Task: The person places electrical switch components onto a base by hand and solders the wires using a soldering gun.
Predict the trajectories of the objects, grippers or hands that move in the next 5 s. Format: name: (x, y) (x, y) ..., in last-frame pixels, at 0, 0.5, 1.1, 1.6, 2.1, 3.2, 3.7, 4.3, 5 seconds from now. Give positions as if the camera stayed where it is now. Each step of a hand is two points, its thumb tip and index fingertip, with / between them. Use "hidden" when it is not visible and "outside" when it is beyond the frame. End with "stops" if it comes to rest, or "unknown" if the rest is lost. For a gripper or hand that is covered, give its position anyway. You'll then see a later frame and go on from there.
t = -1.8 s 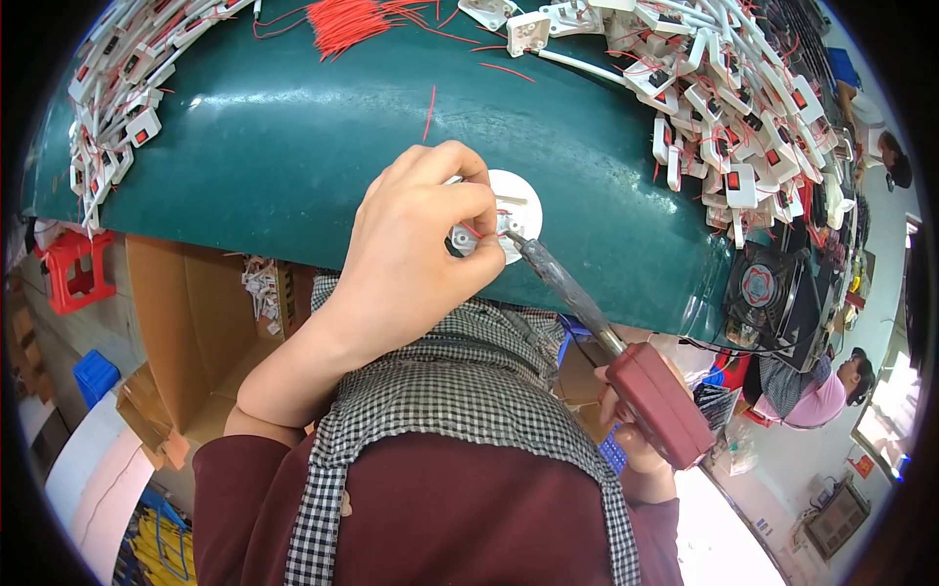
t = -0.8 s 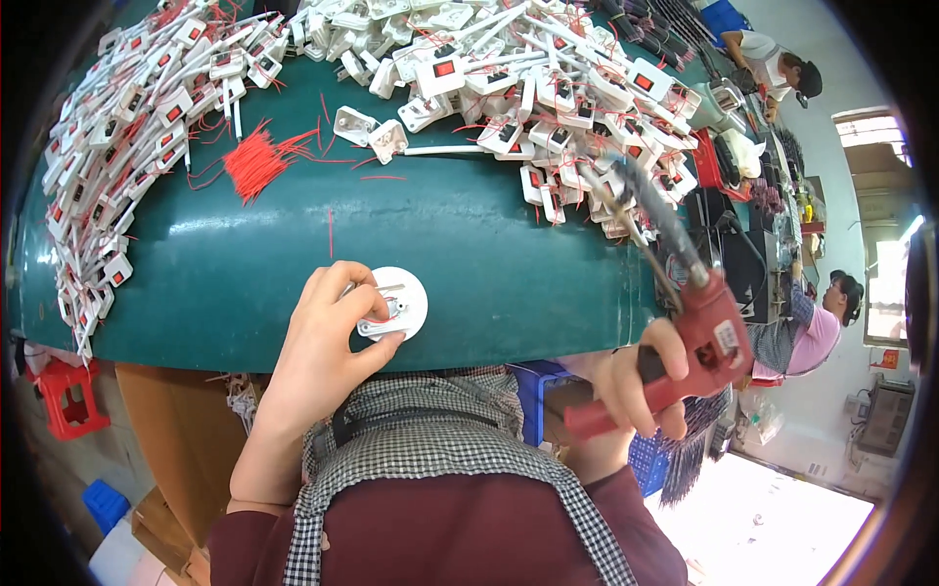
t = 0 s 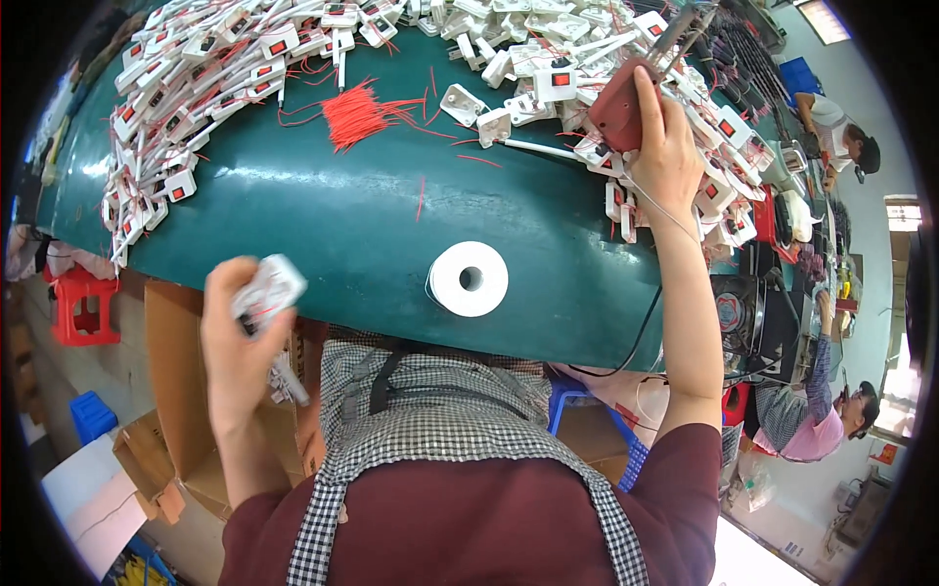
red soldering gun: (628, 100) (632, 88) (692, 118) (769, 345) (688, 419) (584, 310) (546, 246) (636, 389) (601, 406)
white plastic plug base: (494, 126) (482, 164) (464, 221) (470, 274) (470, 274) (470, 274) (468, 284) (477, 279) (477, 279)
white switch housing with tube and red wires: hidden hidden hidden (698, 271) (522, 383) (442, 362) (407, 290) (435, 293) (446, 291)
left hand: (283, 316)/(254, 272) (380, 125)/(407, 81) (465, 205)/(483, 187) (447, 261)/(451, 247) (513, 419)/(530, 282) (473, 372)/(484, 342) (440, 279)/(439, 273) (449, 280)/(451, 273) (457, 280)/(454, 278)
right hand: (651, 130)/(630, 67) (626, 100)/(615, 53) (684, 151)/(730, 94) (700, 298)/(770, 299) (563, 400)/(625, 396) (484, 366)/(592, 246) (490, 282)/(577, 203) (588, 434)/(594, 360) (546, 434)/(561, 382)

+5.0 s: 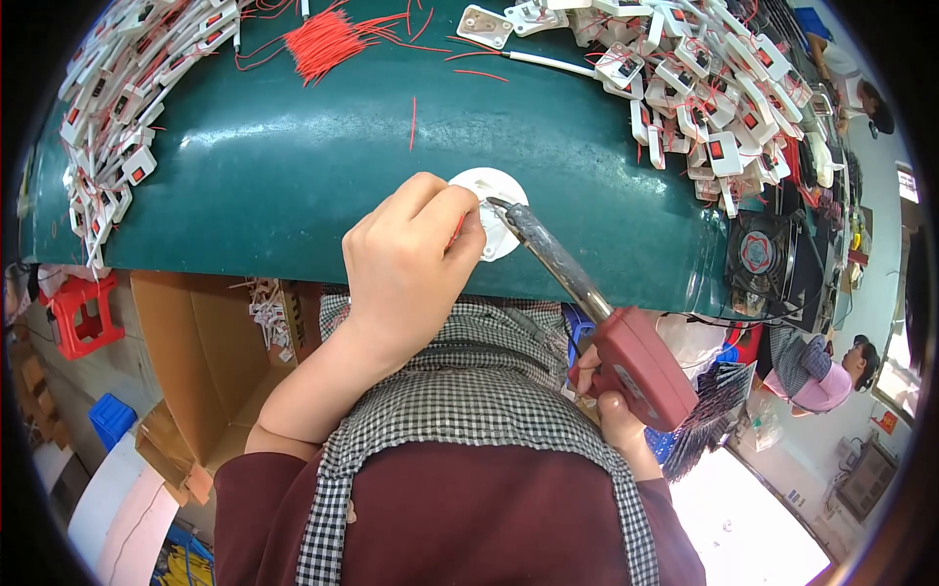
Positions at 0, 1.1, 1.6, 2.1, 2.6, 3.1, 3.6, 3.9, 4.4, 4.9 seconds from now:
red soldering gun: (635, 356) (626, 358) (635, 179) (653, 346) (633, 351) (678, 349) (663, 341) (645, 347) (664, 347) (548, 128)
right hand: (576, 387)/(591, 327) (571, 396)/(593, 326) (581, 253)/(587, 178) (624, 401)/(612, 304) (585, 398)/(609, 311) (629, 398)/(627, 306) (641, 403)/(623, 294) (602, 403)/(619, 302) (630, 404)/(628, 294) (505, 233)/(510, 148)

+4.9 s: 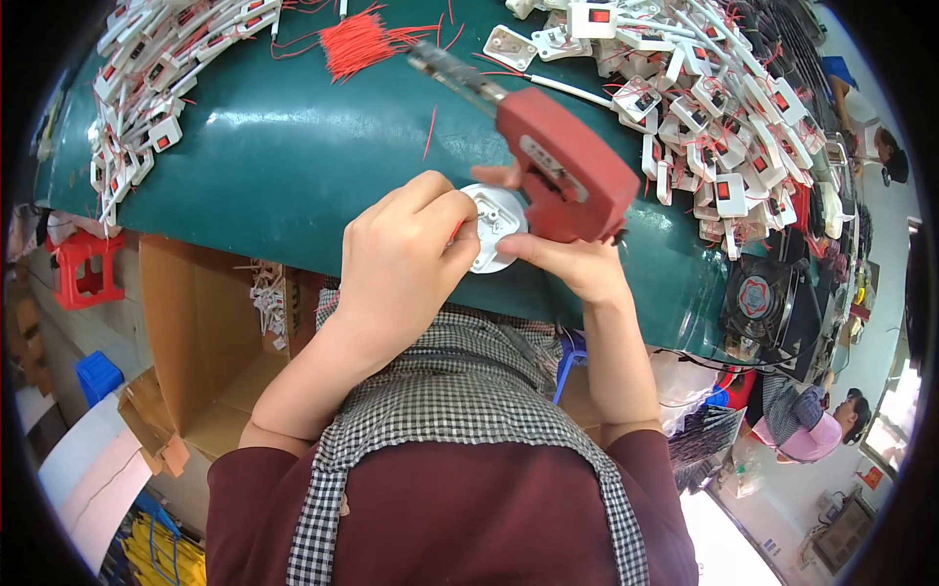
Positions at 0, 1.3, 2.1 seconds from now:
red soldering gun: (558, 154) (654, 387) (625, 370)
right hand: (504, 249)/(519, 169) (604, 430)/(613, 336) (571, 412)/(604, 326)

